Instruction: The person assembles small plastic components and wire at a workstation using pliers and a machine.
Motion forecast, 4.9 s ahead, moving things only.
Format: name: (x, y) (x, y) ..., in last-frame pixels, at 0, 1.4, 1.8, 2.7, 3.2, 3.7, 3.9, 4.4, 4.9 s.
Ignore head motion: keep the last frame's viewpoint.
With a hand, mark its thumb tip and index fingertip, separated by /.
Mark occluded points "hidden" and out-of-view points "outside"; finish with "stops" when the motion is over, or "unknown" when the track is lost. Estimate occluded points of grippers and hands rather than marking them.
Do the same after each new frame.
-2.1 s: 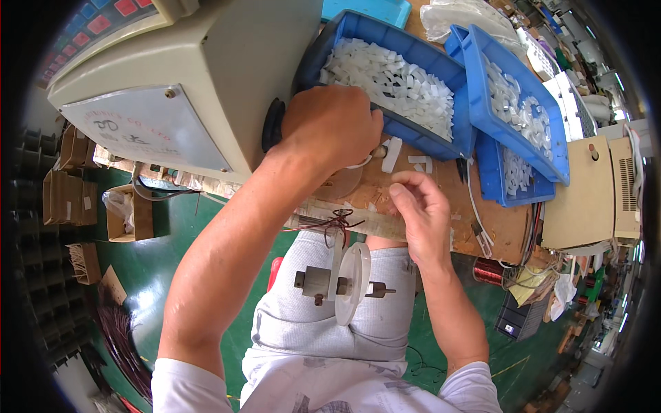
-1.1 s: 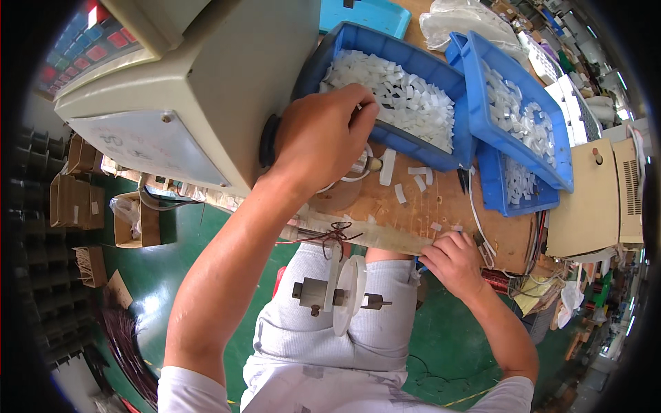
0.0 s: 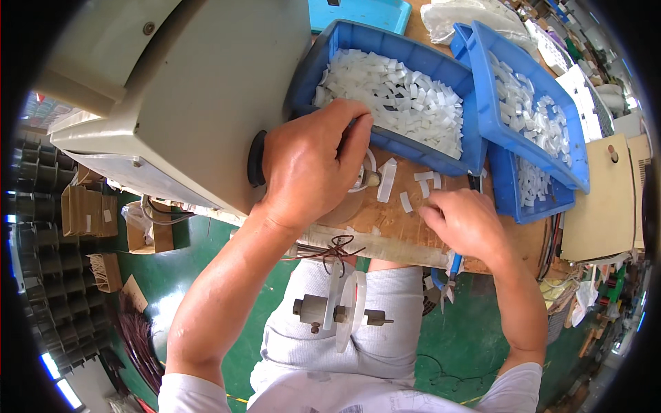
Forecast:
white taped plastic bobbin: (386, 181) (388, 181) (385, 249) (370, 371) (326, 369) (323, 370) (318, 369) (313, 373) (317, 376)
blue-handled cutting pliers: (449, 277) (426, 244) stops
left hand: (362, 124)/(358, 116) (356, 119)/(353, 114) (364, 120)/(358, 116) (374, 375)/(372, 353) (328, 375)/(336, 356) (320, 374)/(328, 357) (315, 375)/(324, 359) (312, 372)/(329, 365) (309, 371)/(331, 369)
right hand: (426, 208)/(435, 211) (428, 136)/(376, 174) (514, 218)/(495, 238) (387, 384)/(366, 356) (329, 383)/(329, 365) (328, 378)/(331, 361) (324, 379)/(329, 359) (319, 384)/(303, 364) (311, 403)/(289, 372)

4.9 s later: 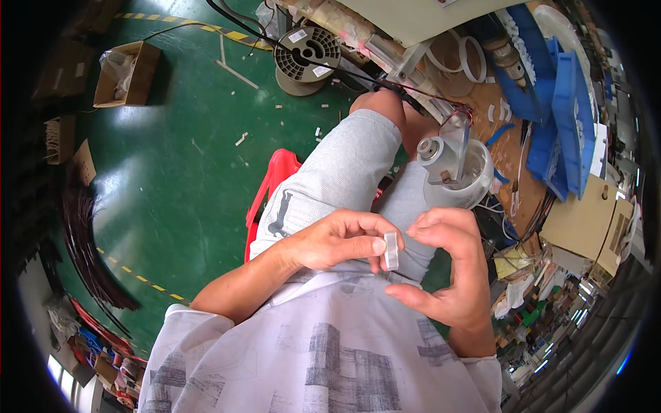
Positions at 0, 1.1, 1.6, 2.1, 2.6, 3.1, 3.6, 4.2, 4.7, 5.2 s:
white taped plastic bobbin: (390, 251) (384, 244) (385, 241) (381, 240) (383, 237) (382, 237) (379, 220) (379, 221) (384, 237) (384, 228)
left hand: (382, 244)/(401, 246) (375, 244)/(387, 243) stops
right hand: (388, 288)/(415, 228) (381, 256)/(384, 223) (381, 258)/(392, 217) (378, 256)/(383, 219) (376, 254)/(386, 219) (378, 257)/(394, 218) (389, 241)/(397, 225) (387, 233)/(393, 226) (394, 244)/(401, 238) (402, 254)/(409, 249)

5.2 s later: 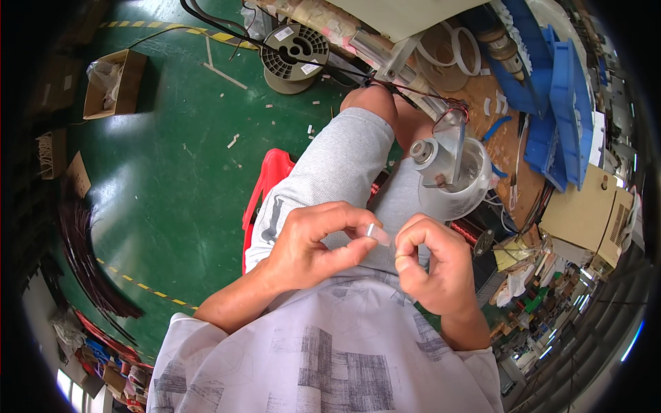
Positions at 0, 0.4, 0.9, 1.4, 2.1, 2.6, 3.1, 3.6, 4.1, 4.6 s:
white taped plastic bobbin: (379, 234) (383, 241) (371, 227) (379, 237) (407, 234) (419, 240) (417, 247) (415, 242) (435, 227) (574, 170)
left hand: (366, 245)/(372, 228) (367, 251)/(376, 234) (365, 239)/(373, 222) (368, 246)/(381, 225) (391, 254)/(401, 220) (401, 257)/(411, 218) (401, 257)/(425, 232) (401, 245)/(416, 222) (387, 218)/(391, 192) (507, 92)/(526, 94)
right hand: (398, 260)/(405, 256) (424, 257)/(428, 254) (383, 274)/(386, 266) (389, 248)/(386, 236) (414, 243)/(406, 237) (427, 245)/(418, 245) (416, 250)/(414, 249) (414, 251)/(415, 247) (441, 238)/(434, 238) (573, 173)/(565, 170)

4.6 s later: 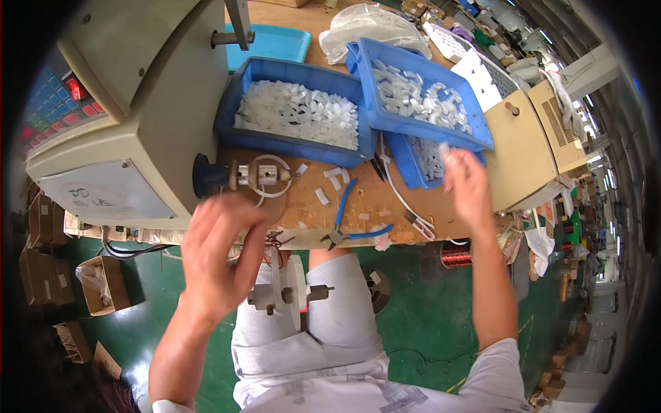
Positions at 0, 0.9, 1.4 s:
left hand: (249, 225)/(254, 216) (277, 148)/(272, 148) (271, 148)/(267, 150)
right hand: (443, 157)/(438, 161) (309, 134)/(309, 123) (303, 137)/(302, 131)

